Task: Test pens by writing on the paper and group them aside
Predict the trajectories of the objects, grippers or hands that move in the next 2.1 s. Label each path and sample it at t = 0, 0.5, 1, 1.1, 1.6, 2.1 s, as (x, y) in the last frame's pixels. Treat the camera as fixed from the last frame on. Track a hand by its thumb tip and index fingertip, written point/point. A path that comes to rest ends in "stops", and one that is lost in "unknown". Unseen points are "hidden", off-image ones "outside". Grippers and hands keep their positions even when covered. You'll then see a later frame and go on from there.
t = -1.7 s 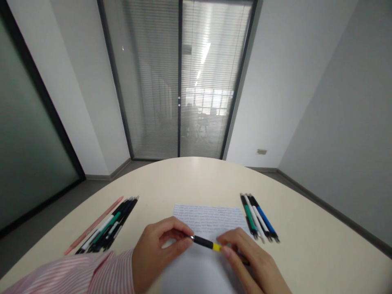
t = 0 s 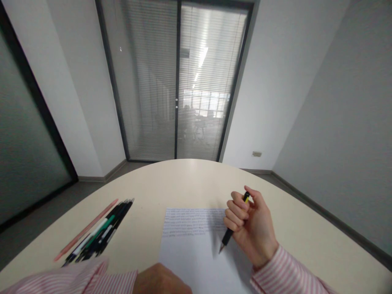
yellow pen with black grip: (233, 225) (217, 219) (234, 225) (232, 221) stops
right hand: (245, 183)/(248, 210) (223, 196)/(207, 211) (205, 221)/(214, 226) (206, 220)/(218, 230) (206, 224)/(215, 232) (209, 225)/(217, 232)

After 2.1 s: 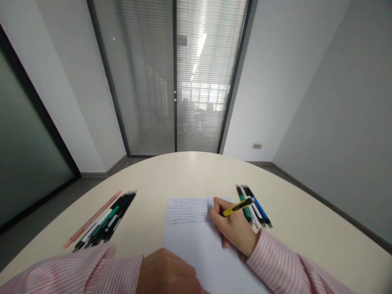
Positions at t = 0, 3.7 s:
yellow pen with black grip: (232, 211) (268, 207)

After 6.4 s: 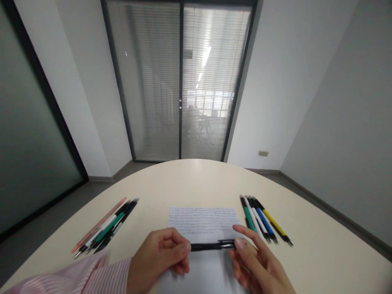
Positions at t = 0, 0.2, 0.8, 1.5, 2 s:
left hand: (194, 242)/(185, 251) (193, 245)/(187, 238) (187, 256)/(187, 248) (185, 245)/(186, 247) (182, 239)/(181, 245)
right hand: (237, 238)/(232, 231) (239, 239)/(233, 237) (240, 243)/(235, 237) (235, 242)/(231, 239) (232, 242)/(229, 244)

